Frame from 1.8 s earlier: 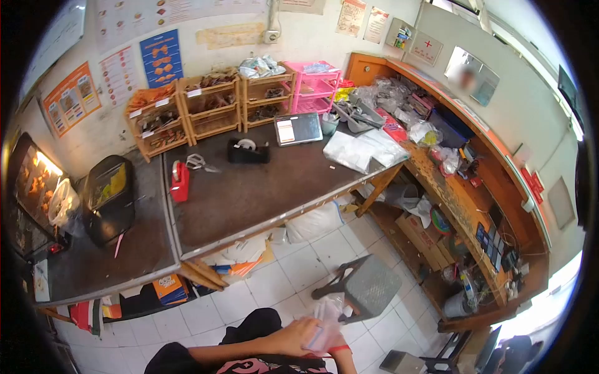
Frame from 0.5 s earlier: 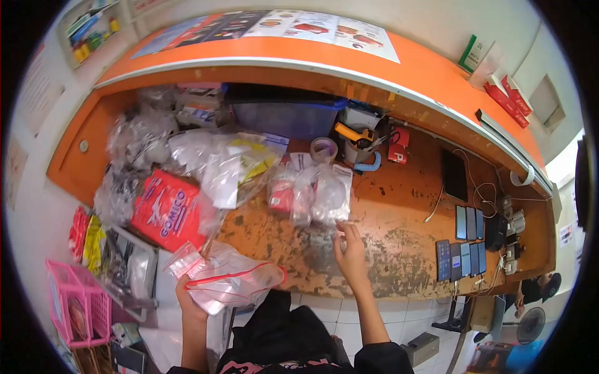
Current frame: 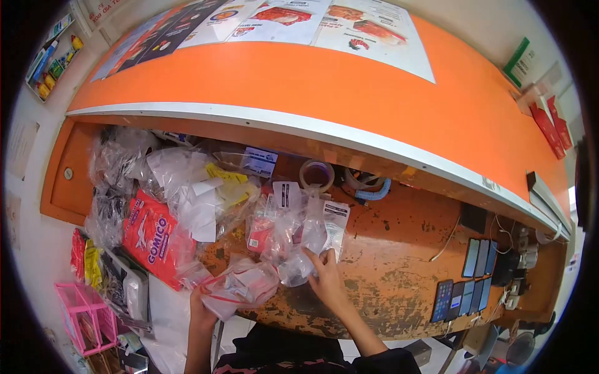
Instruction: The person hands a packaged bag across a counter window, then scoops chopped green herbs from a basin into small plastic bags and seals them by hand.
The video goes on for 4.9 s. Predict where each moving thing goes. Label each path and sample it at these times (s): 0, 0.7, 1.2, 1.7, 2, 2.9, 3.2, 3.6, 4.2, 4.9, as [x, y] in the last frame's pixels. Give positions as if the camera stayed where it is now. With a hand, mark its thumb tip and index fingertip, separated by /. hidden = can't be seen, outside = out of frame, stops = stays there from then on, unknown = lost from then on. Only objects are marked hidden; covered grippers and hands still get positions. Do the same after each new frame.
large clear zip bag with red seal: [245, 284] [260, 291] [268, 286] hidden hidden hidden hidden hidden [386, 300] [386, 300]
small labelled packet for zip bags: [197, 279] [233, 278] [248, 276] hidden hidden hidden hidden hidden [336, 240] [363, 260]
takeaway bag with red box and receipt: [276, 229] [276, 229] [268, 232] [262, 233] [195, 267] outside outside outside hidden hidden
left hand: [205, 284]/[216, 275] [221, 275]/[237, 270] [229, 274]/[242, 273] unknown
right hand: [312, 277]/[306, 249] [304, 237]/[299, 218] [277, 242]/[275, 219] [266, 232]/[272, 228] [149, 307]/[175, 322] outside unknown

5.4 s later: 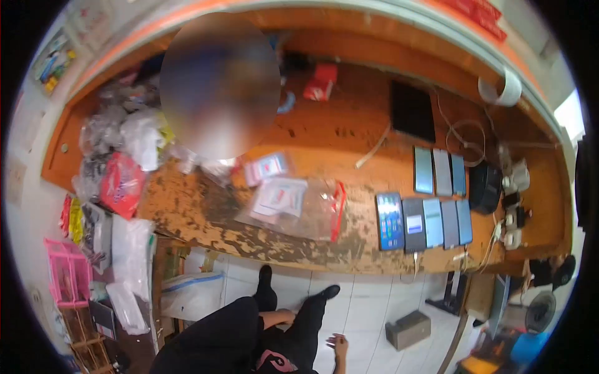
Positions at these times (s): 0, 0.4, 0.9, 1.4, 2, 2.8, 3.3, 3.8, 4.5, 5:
gray plastic stool: [289, 342] [285, 327] [286, 326] [287, 298] [283, 288] [283, 288] [283, 288] [283, 288] [283, 288] hidden
large clear plastic bag: hidden hidden hidden hidden hidden [134, 249] [134, 249] [134, 249] [137, 254] [64, 258]
left hand: [287, 328]/[285, 328] [281, 343]/[276, 340] [290, 333]/[284, 333] [295, 304]/[290, 301] [238, 275]/[230, 274] [230, 309]/[230, 310] [135, 284]/[134, 281] [140, 275]/[137, 269] [140, 272]/[135, 262] [48, 273]/[46, 262]
right hand: [334, 333]/[334, 333] [312, 331]/[334, 324] [331, 328]/[351, 323] [336, 293]/[356, 287] [333, 294]/[347, 296] [326, 313]/[328, 311] [273, 303]/[275, 301] [321, 262]/[325, 256] [321, 266]/[320, 259] [244, 270]/[241, 267]

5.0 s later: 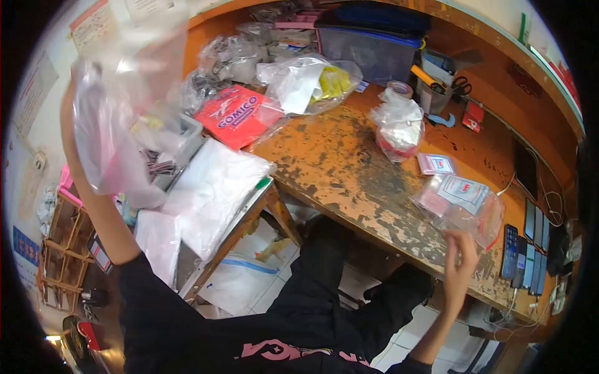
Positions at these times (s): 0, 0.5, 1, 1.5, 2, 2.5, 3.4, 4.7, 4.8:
large clear plastic bag: [126, 112] [313, 84] [376, 189] [367, 235] [373, 280] [363, 273] [396, 323] [376, 180] [375, 178]
left hand: [89, 88]/[99, 77] [227, 27]/[237, 25] [292, 141]/[303, 143] [311, 183]/[312, 175] [380, 303]/[384, 299] [266, 213]/[272, 213] [325, 288]/[321, 293] [359, 173]/[373, 152] [360, 170]/[370, 145]
right hand: [447, 242]/[446, 238] [363, 179]/[335, 148] [444, 260]/[438, 242] [415, 277]/[414, 279] [391, 308]/[394, 302] [441, 306]/[439, 322] [464, 326]/[459, 335] [433, 210]/[430, 204] [430, 196]/[426, 187]

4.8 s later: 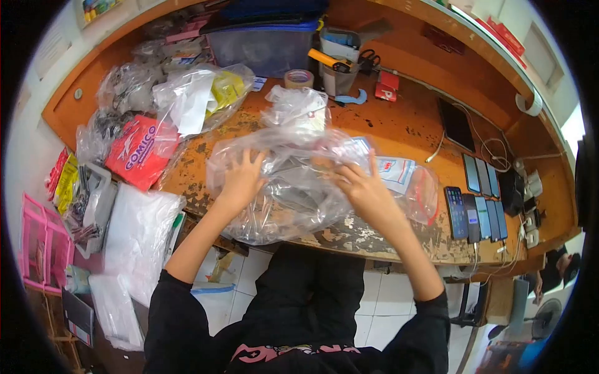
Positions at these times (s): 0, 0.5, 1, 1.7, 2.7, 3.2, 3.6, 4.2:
bluish plastic basin of chopped herbs: hidden hidden hidden hidden hidden hidden [427, 273] [444, 339]
left hand: [265, 182]/[268, 153] [247, 176]/[240, 153] [229, 170]/[243, 153] [256, 147]/[244, 149] [283, 276]/[284, 268] [291, 255]/[295, 250] [298, 233]/[304, 224] [335, 286]/[339, 289]
right hand: [345, 193]/[337, 186] [348, 199]/[341, 196] [445, 297]/[433, 294] [380, 271]/[374, 268] [398, 234]/[396, 233] [424, 238]/[422, 234] [430, 282]/[429, 279] outside/[467, 361]

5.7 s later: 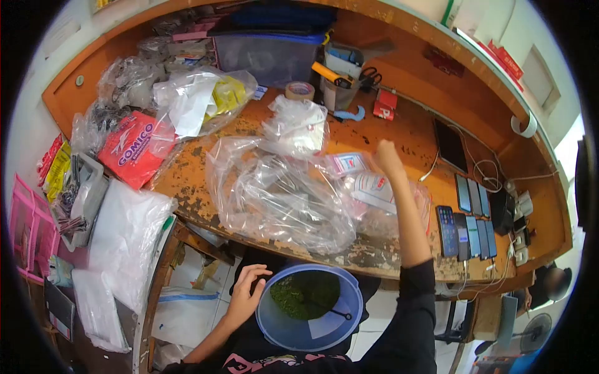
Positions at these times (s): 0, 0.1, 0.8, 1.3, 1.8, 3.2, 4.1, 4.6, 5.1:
large clear zip bag with red seal: [382, 201] [382, 201] [382, 201] [382, 201] [382, 201] [382, 201] [377, 170] [372, 154] [372, 154]
small labelled packet for zip bags: [349, 164] [347, 163] [373, 309] [345, 302] [348, 302] [382, 296] [398, 194] [403, 194] [396, 186]
stack of small zip bags: hidden hidden hidden hidden hidden [393, 303] [410, 210] [402, 226] [398, 227]
left hand: [264, 280]/[268, 273] [261, 282]/[266, 275] [357, 338]/[349, 335] [333, 324]/[329, 336] [351, 292]/[364, 304] [371, 269]/[386, 285] [386, 165]/[398, 177] [418, 168]/[400, 165] [366, 271]/[372, 250]
right hand: [370, 150]/[375, 150] [365, 154]/[372, 156] [365, 329]/[371, 323] [362, 322]/[367, 317] [366, 330]/[369, 324] [398, 322]/[401, 317] [421, 227]/[422, 213] [427, 225]/[432, 222] [373, 270]/[379, 263]

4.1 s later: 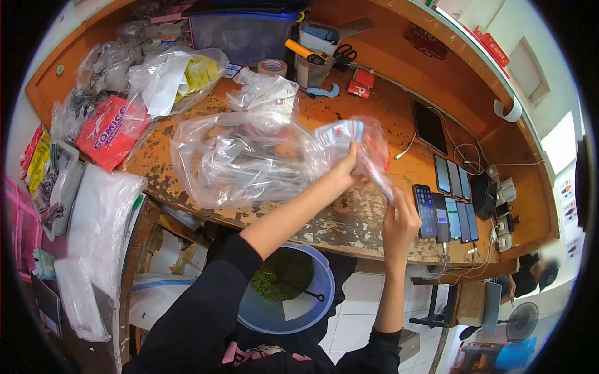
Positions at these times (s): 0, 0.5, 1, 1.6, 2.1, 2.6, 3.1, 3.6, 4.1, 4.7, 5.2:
large clear zip bag with red seal: [348, 145] [342, 128] stops
black long-handled spoon: [301, 290] [301, 290] [301, 290] [301, 290] [301, 290] hidden hidden hidden hidden [280, 291] [283, 285]
stack of small zip bags: [382, 185] [375, 203] stops
small clear zip bag: hidden hidden [334, 248] [310, 269] [308, 277] [280, 282] [280, 288] [277, 272] [274, 290] [218, 267] [221, 266]
left hand: [357, 139]/[371, 153] [389, 140]/[371, 138] [332, 247]/[340, 225] [292, 266]/[295, 258] [292, 279]/[287, 277] [286, 292]/[276, 289] [280, 298]/[277, 289] [281, 293]/[275, 283] [276, 303]/[279, 272] [232, 281]/[223, 249] [234, 278]/[227, 247]
right hand: [393, 202]/[394, 187] [402, 202]/[407, 200] [341, 246]/[347, 240] [332, 271]/[329, 267] [322, 277]/[327, 267] [281, 297]/[288, 288] [284, 295]/[289, 296] [291, 286]/[290, 280] [285, 295]/[290, 282] [285, 288]/[285, 287] [293, 293]/[287, 284]

